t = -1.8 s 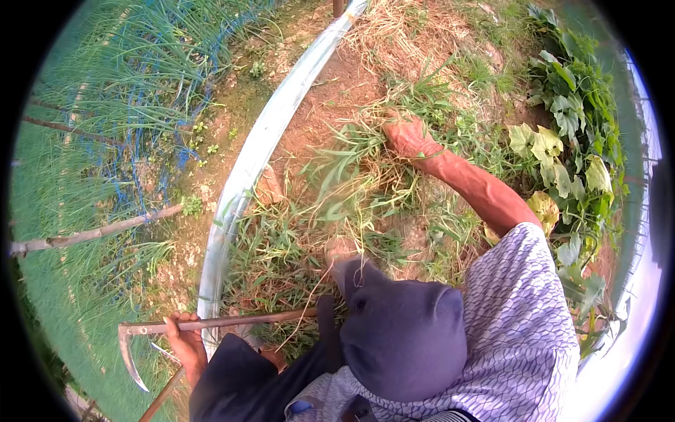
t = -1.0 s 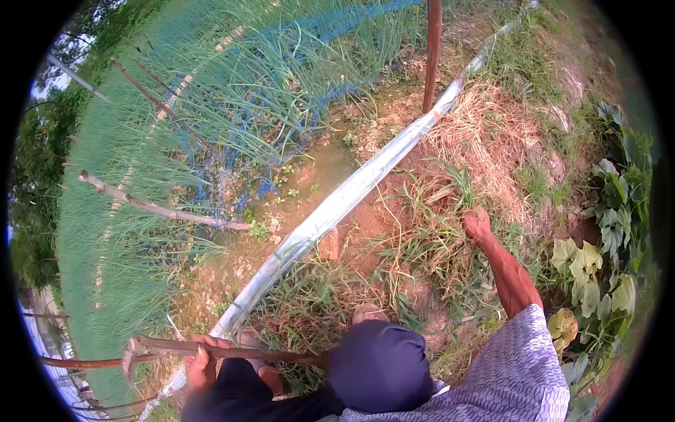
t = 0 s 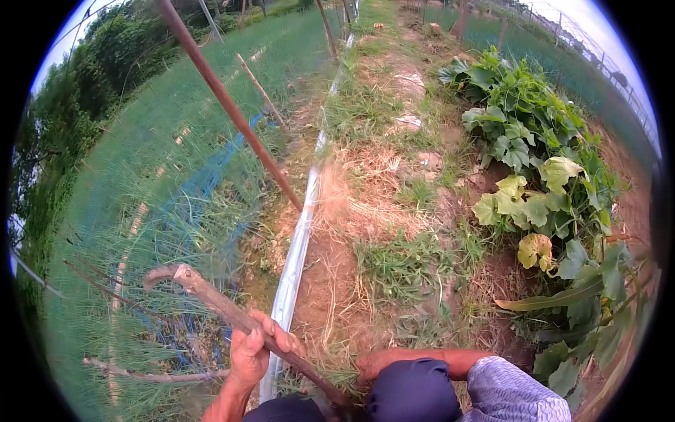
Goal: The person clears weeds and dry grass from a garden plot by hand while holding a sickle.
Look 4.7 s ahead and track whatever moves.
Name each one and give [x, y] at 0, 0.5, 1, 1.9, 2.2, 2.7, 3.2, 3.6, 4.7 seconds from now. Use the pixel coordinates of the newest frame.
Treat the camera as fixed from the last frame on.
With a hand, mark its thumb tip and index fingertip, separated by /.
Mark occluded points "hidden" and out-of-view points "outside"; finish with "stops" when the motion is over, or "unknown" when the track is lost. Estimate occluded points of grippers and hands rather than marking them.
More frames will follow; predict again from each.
wooden-handled sickle: [256, 330] [310, 267] [412, 262] [503, 316] [499, 314] [477, 305] [478, 300] [434, 284] [430, 335]
bunch of green weeds: [343, 375] [382, 326] [382, 326] [382, 326] [382, 326] [382, 326] [382, 326] [382, 326] [364, 360]
clump of leafy green grass: [401, 266] [401, 266] [401, 266] [397, 256] [401, 244] [363, 319] [363, 319] [363, 319] [350, 366]
left hand: [255, 328]/[270, 330] [312, 250]/[323, 265] [391, 231]/[385, 228] [438, 272]/[435, 264] [404, 231]/[408, 241] [382, 305]/[378, 294] [381, 267]/[377, 239] [367, 266]/[359, 261] [340, 319]/[334, 316]
right hand: [362, 382]/[363, 373] [401, 334]/[393, 329] [419, 322]/[425, 325] [473, 360]/[474, 368] [470, 360]/[471, 365] [456, 355]/[458, 360] [457, 350]/[460, 355] [436, 322]/[436, 328] [440, 372]/[443, 367]

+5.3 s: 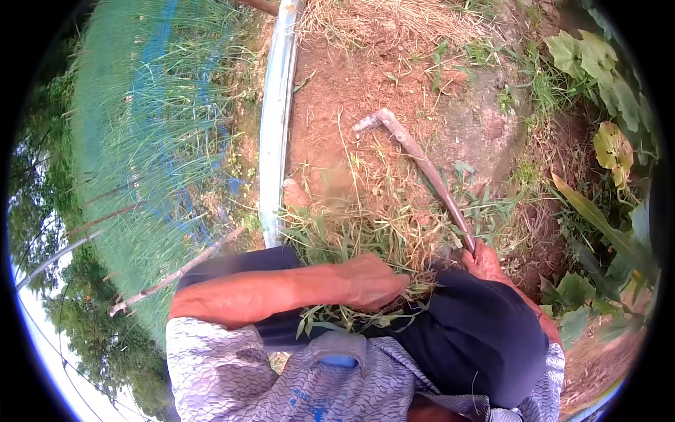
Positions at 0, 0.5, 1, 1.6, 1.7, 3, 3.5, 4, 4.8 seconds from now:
wooden-handled sickle: [435, 179] [473, 132] [539, 104] [550, 104] [531, 115] [558, 120] [563, 84] [518, 65] [506, 73]
bunch of green weeds: [364, 243] [381, 223] [439, 240] [421, 165] stops
bundle of dry straw: [374, 23] [374, 23] [374, 23] [374, 23] [374, 23] outside [400, 5] outside [401, 7]
left hand: [384, 284]/[385, 277] [373, 187]/[368, 155] [484, 259]/[471, 238] [292, 144]/[283, 132] [349, 133]/[344, 116] outside [384, 50]/[384, 36] outside [406, 18]/[403, 21]
right hand: [463, 252]/[470, 246] [480, 220]/[486, 218] [530, 177]/[523, 186] [537, 144]/[529, 156] [522, 160]/[519, 175] [531, 171]/[524, 186] [539, 138]/[535, 156] [515, 124]/[514, 143] [496, 119]/[495, 142]

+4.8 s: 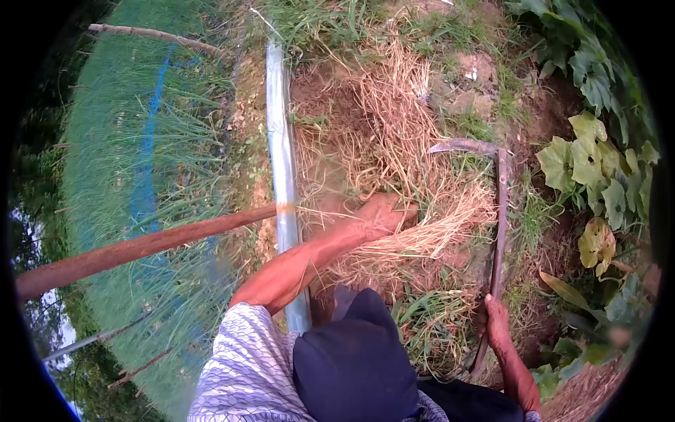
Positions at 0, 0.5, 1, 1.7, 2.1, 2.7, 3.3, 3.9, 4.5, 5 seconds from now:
wooden-handled sickle: [501, 237] [501, 231] [500, 231] [516, 229] [517, 230] [515, 236] [514, 236] [520, 235] [514, 234] [573, 213]
bundle of dry straw: [406, 200] [394, 199] [398, 202] [411, 191] [420, 236] [388, 206] [375, 218] [389, 252] [378, 221] [356, 216]
left hand: [413, 220]/[406, 203] [315, 136]/[305, 108] [352, 161]/[350, 166] [412, 87]/[407, 87] [411, 256]/[412, 235] [356, 151]/[359, 134] [338, 185]/[333, 158] [466, 235]/[453, 228] [361, 230]/[367, 197] [352, 193]/[355, 166]
right hand: [490, 294]/[487, 312] [487, 292]/[485, 310] [485, 289]/[484, 308] [494, 282]/[487, 302] [495, 282]/[489, 301] [493, 283]/[490, 301] [494, 282]/[490, 300] [495, 283]/[489, 301] [494, 284]/[488, 300] [550, 290]/[542, 308]

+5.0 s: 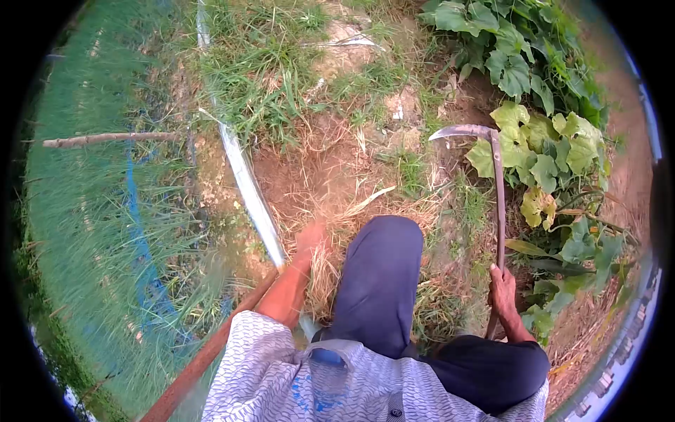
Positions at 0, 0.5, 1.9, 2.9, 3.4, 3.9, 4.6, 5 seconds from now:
wooden-handled sickle: [500, 206] [460, 112] [442, 141] [427, 87] [367, 66] [378, 79] [374, 46] [375, 64]
bundle of dry straw: [332, 248] [300, 257] [315, 219] stops
tuft of long green and yellow grass: [264, 84] [264, 84] [264, 84] [264, 84] [258, 59] [256, 61] [251, 65] [249, 77]
left hand: [328, 239]/[324, 217] [315, 236]/[307, 226] [371, 250]/[358, 214] [315, 50]/[316, 29] [283, 62]/[277, 67] [284, 58]/[280, 63] [285, 63]/[281, 67] [277, 74]/[275, 77]
right hand: [493, 265]/[493, 278] [468, 169]/[470, 181] [464, 184]/[471, 187] [439, 139]/[441, 150] [385, 102]/[392, 108] [402, 127]/[407, 132] [389, 72]/[393, 84] [402, 108]/[407, 117]

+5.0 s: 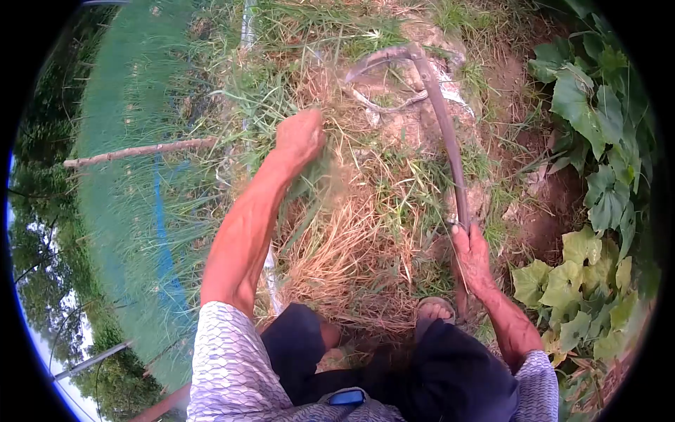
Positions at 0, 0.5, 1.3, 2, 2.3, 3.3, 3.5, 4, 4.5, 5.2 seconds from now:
wooden-handled sickle: [450, 142] [435, 162] [436, 149] [393, 192] [401, 203] [383, 139] [365, 129] [372, 132] [369, 139] [372, 177]
tuft of long green and yellow grass: [280, 121] [300, 193] [311, 181] [312, 185] [317, 202] [318, 193] [318, 193] [304, 180] [305, 171] [313, 210]
left hand: [315, 125]/[313, 126] [302, 242]/[300, 234] [314, 171]/[309, 164] [289, 188]/[284, 163] [297, 205]/[290, 201] [282, 142]/[276, 113] [272, 133]/[265, 135] [266, 146]/[261, 144] [271, 148]/[268, 147] [275, 197]/[274, 179]
right hand: [456, 227]/[461, 232] [447, 241]/[453, 247] [455, 236]/[466, 236] [422, 266]/[430, 263] [434, 272]/[444, 267] [407, 219]/[417, 224] [392, 203]/[403, 207] [392, 206]/[405, 211] [393, 216]/[404, 219] [407, 258]/[419, 254]

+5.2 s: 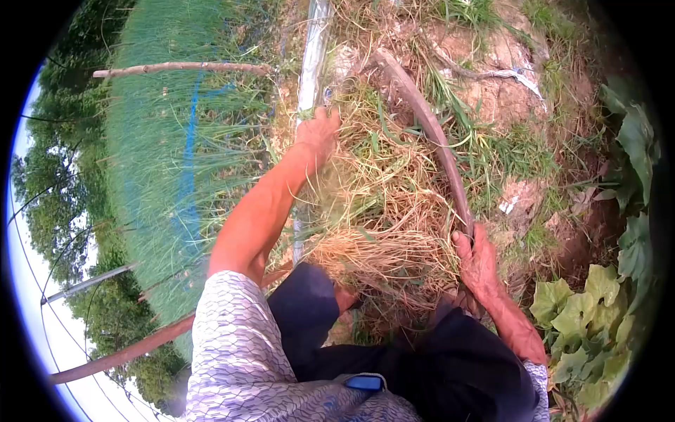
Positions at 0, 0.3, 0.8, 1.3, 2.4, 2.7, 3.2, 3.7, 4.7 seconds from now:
wooden-handled sickle: [439, 139] [438, 143] [511, 286] [472, 232] [531, 241] [588, 189] [559, 116] [552, 137] [581, 205]
bundle of dry straw: [374, 253] [374, 253] [401, 307] [376, 293] [436, 298] [456, 317] [461, 227] [472, 207] [472, 207]
tuft of long green and yellow grass: [364, 158] [382, 173] [397, 263] [412, 227] [471, 216] [473, 196] [485, 164] stops
left hand: [325, 135]/[328, 117] [352, 177]/[347, 178] [416, 330]/[403, 326] [364, 251]/[365, 222] [423, 242]/[432, 232] [471, 170]/[489, 153] [395, 197]/[408, 159] [405, 175]/[429, 157] [419, 144]/[433, 144]
right hand: [455, 235]/[466, 234] [457, 236]/[467, 233] [501, 347]/[507, 344] [488, 307]/[495, 305] [503, 310]/[503, 309] [557, 261]/[550, 270] [548, 168]/[541, 186] [539, 206]/[534, 221] [527, 272]/[520, 283]

